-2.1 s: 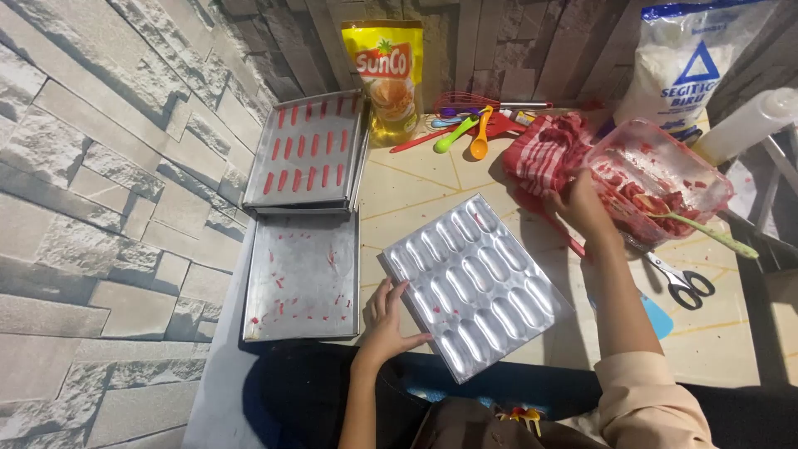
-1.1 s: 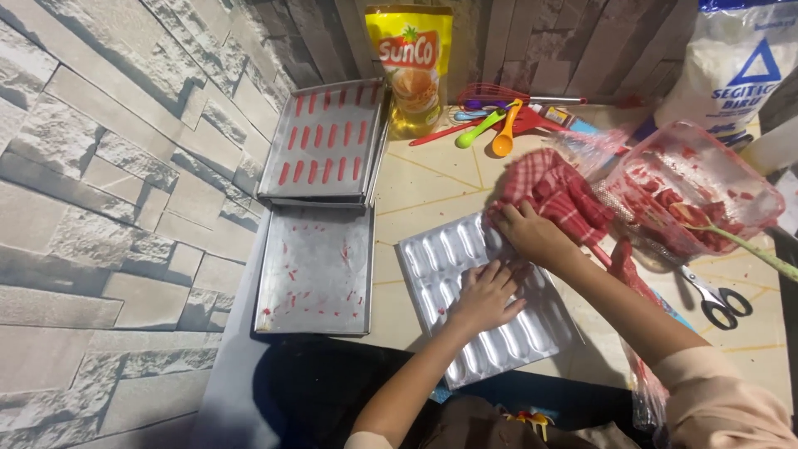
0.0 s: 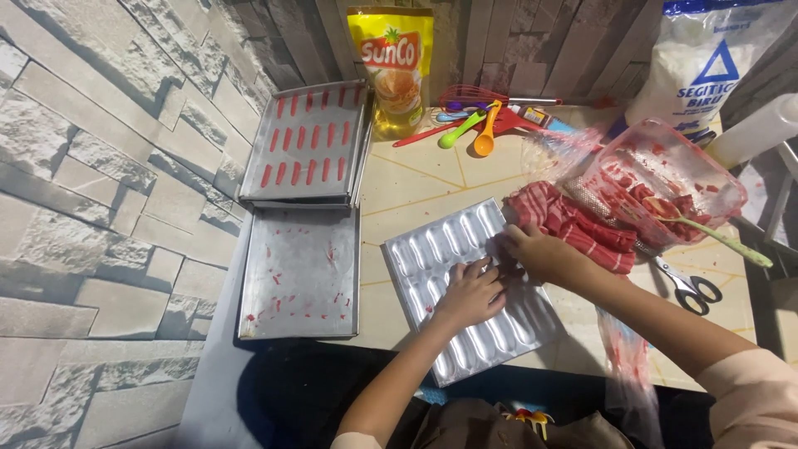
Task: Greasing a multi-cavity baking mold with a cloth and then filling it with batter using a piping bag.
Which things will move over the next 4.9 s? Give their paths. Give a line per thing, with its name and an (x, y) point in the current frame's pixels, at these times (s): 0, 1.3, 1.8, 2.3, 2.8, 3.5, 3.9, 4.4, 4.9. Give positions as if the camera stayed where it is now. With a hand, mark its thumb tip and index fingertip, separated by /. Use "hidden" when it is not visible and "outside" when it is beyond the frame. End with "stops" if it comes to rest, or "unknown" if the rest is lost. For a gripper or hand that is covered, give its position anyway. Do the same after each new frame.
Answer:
silver multi-cavity baking mold: (471, 291) (476, 295) (455, 278) (452, 276) (454, 277) stops
red and white checked cloth: (574, 227) (620, 193) (672, 133) (593, 256) stops
left hand: (504, 294)/(496, 291) (545, 336)/(550, 324) (509, 336)/(522, 307) (511, 334)/(522, 303) stops
right hand: (537, 275)/(506, 245) (703, 145)/(677, 123) (783, 80)/outside (540, 246)/(516, 224) (545, 251)/(519, 241) (543, 279)/(510, 261) (550, 272)/(517, 247) (557, 296)/(522, 280) (558, 224)/(541, 209)

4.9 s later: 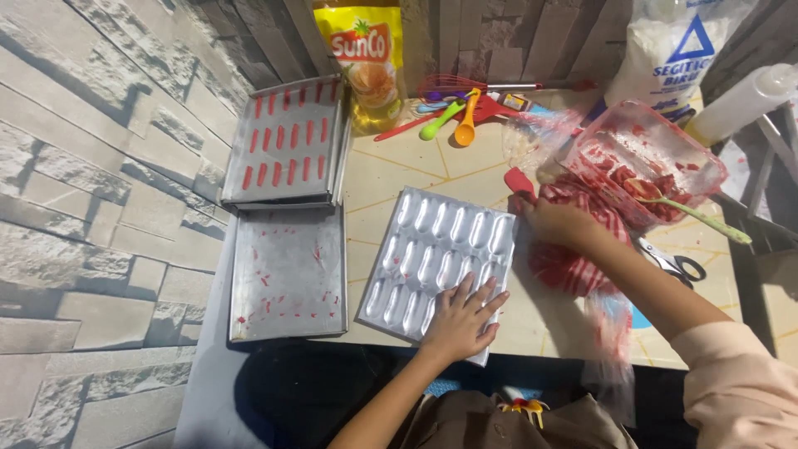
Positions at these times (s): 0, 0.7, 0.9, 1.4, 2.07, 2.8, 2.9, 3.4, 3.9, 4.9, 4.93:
red and white checked cloth: (576, 243) (575, 238) (572, 234) (566, 235) (564, 235) (553, 236) (548, 235) (550, 233) (539, 233) (517, 227) (517, 226)
left hand: (495, 325)/(509, 294) (495, 323)/(509, 291) (495, 324)/(507, 294) (495, 324)/(507, 295) (496, 324)/(503, 298) (495, 328)/(494, 308) (494, 326)/(489, 310) (495, 327)/(495, 305) (496, 327)/(490, 313) (497, 327)/(507, 294) (497, 327)/(507, 294)
right hand: (539, 212)/(521, 197) (512, 239)/(493, 229) (501, 236)/(486, 226) (498, 226)/(478, 213) (487, 224)/(466, 210) (468, 226)/(452, 213) (456, 236)/(446, 226) (465, 218)/(445, 203) (455, 221)/(434, 204) (421, 235)/(411, 228) (421, 238)/(409, 231)

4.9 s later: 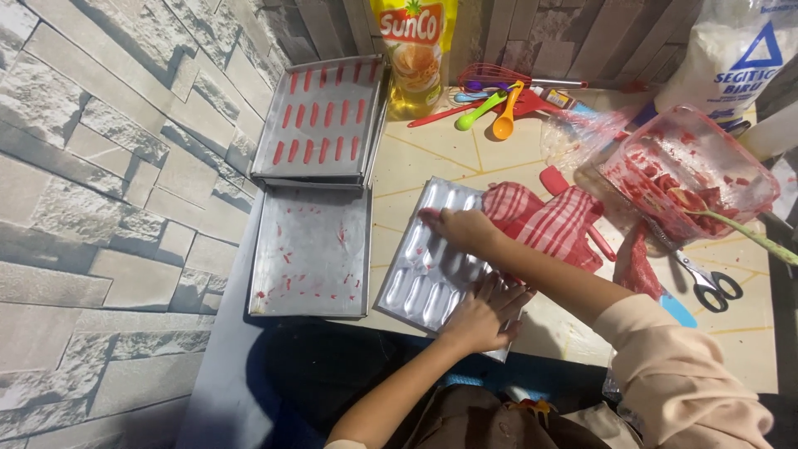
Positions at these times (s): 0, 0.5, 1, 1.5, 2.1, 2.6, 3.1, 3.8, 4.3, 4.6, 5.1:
silver multi-cavity baking mold: (459, 264) (473, 264) (469, 234) (481, 236) (477, 235) (476, 237) (475, 236) (481, 238) (479, 234) (479, 234) (472, 230)
red and white checked cloth: (549, 224) (571, 227) (585, 233) (568, 228) (539, 231) (545, 241) (545, 222) (514, 227) (499, 218) (518, 241) (506, 203)
left hand: (521, 323)/(534, 291) (529, 328)/(542, 297) (526, 275)/(516, 260) (453, 293)/(415, 241) (452, 299)/(412, 247) (452, 298)/(410, 247) (454, 296)/(414, 246) (451, 300)/(417, 251) (451, 299)/(423, 252) stops
right hand: (448, 227)/(435, 219) (475, 189)/(481, 172) (589, 206)/(566, 156) (471, 224)/(467, 200) (441, 237)/(431, 227) (480, 232)/(466, 221) (545, 295)/(563, 238) (492, 212)/(487, 188) (435, 244)/(427, 227) (467, 287)/(455, 270) (447, 213)/(445, 197)

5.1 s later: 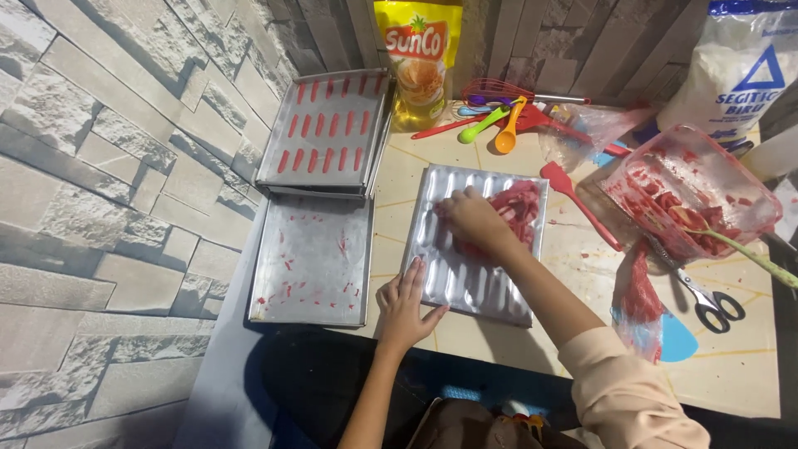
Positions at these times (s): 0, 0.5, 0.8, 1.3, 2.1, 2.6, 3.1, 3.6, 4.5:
red and white checked cloth: (509, 217) (515, 221) (509, 208) (501, 198) (540, 206) (552, 244) (545, 262) (540, 234) (570, 254)
left hand: (449, 306)/(425, 263) (449, 306)/(426, 262) (447, 305)/(424, 262) (448, 306)/(426, 262) (447, 305)/(426, 263) (447, 305)/(426, 262) (446, 302)/(427, 262) (444, 299)/(426, 260) (498, 296)/(485, 244)
right hand: (450, 225)/(449, 209) (472, 224)/(463, 211) (453, 226)/(451, 214) (447, 200)/(451, 194) (485, 206)/(484, 199) (496, 249)/(493, 239) (486, 287)/(482, 277) (483, 244)/(477, 236) (515, 261)/(510, 256)

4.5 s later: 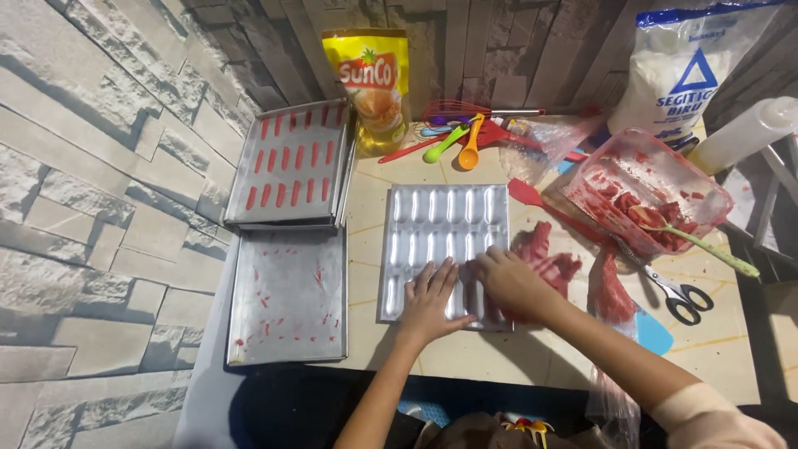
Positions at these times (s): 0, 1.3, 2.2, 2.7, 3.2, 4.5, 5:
red and white checked cloth: (540, 268) (541, 206) (554, 277) (551, 311) (537, 267) (551, 303) (526, 278)
left hand: (476, 318)/(458, 266) (479, 327)/(463, 269) (478, 325)/(461, 265) (478, 325)/(460, 266) (477, 330)/(464, 269) (435, 338)/(412, 273) (437, 333)/(422, 285)
right hand: (488, 281)/(483, 276) (488, 199)/(487, 195) (504, 289)/(501, 281) (511, 333)/(499, 326) (488, 282)/(481, 275) (509, 316)/(500, 310) (485, 279)/(482, 279)

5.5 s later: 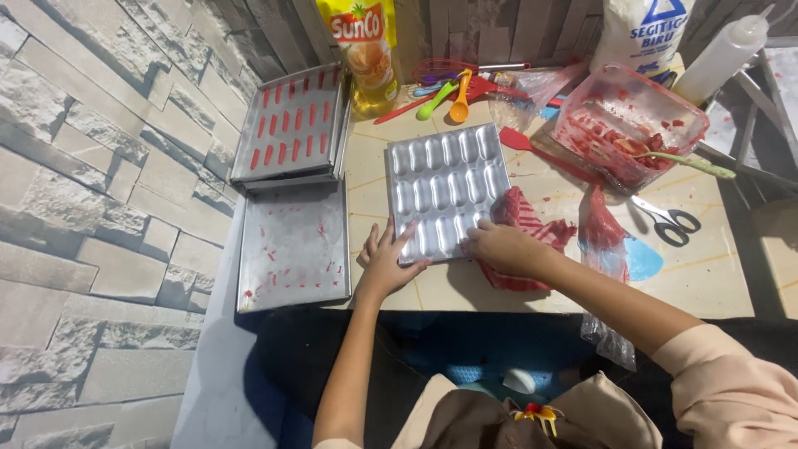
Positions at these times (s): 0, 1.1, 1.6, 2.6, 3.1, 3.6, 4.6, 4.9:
silver multi-cavity baking mold: (449, 192) (451, 188) (453, 201) (479, 219) (480, 222) (488, 224) (484, 216) (483, 210)
red and white checked cloth: (526, 237) (469, 219) (539, 137) (549, 149) stops
clear piping bag of red batter: (602, 246) (602, 246) (602, 246) (624, 259) (546, 277) (484, 257) (476, 265) (483, 264)
left hand: (433, 263)/(416, 223) (418, 265)/(401, 217) (433, 274)/(406, 229) (457, 298)/(464, 274) (471, 306)/(481, 292) (416, 248)/(401, 200) (409, 244)/(399, 206) (410, 245)/(399, 208)
right hand: (485, 251)/(473, 248) (428, 261)/(423, 261) (567, 156)/(552, 133) (615, 210)/(614, 213) (563, 232)/(554, 231) (464, 190)/(463, 218) (433, 235)/(457, 246) (419, 240)/(446, 242)

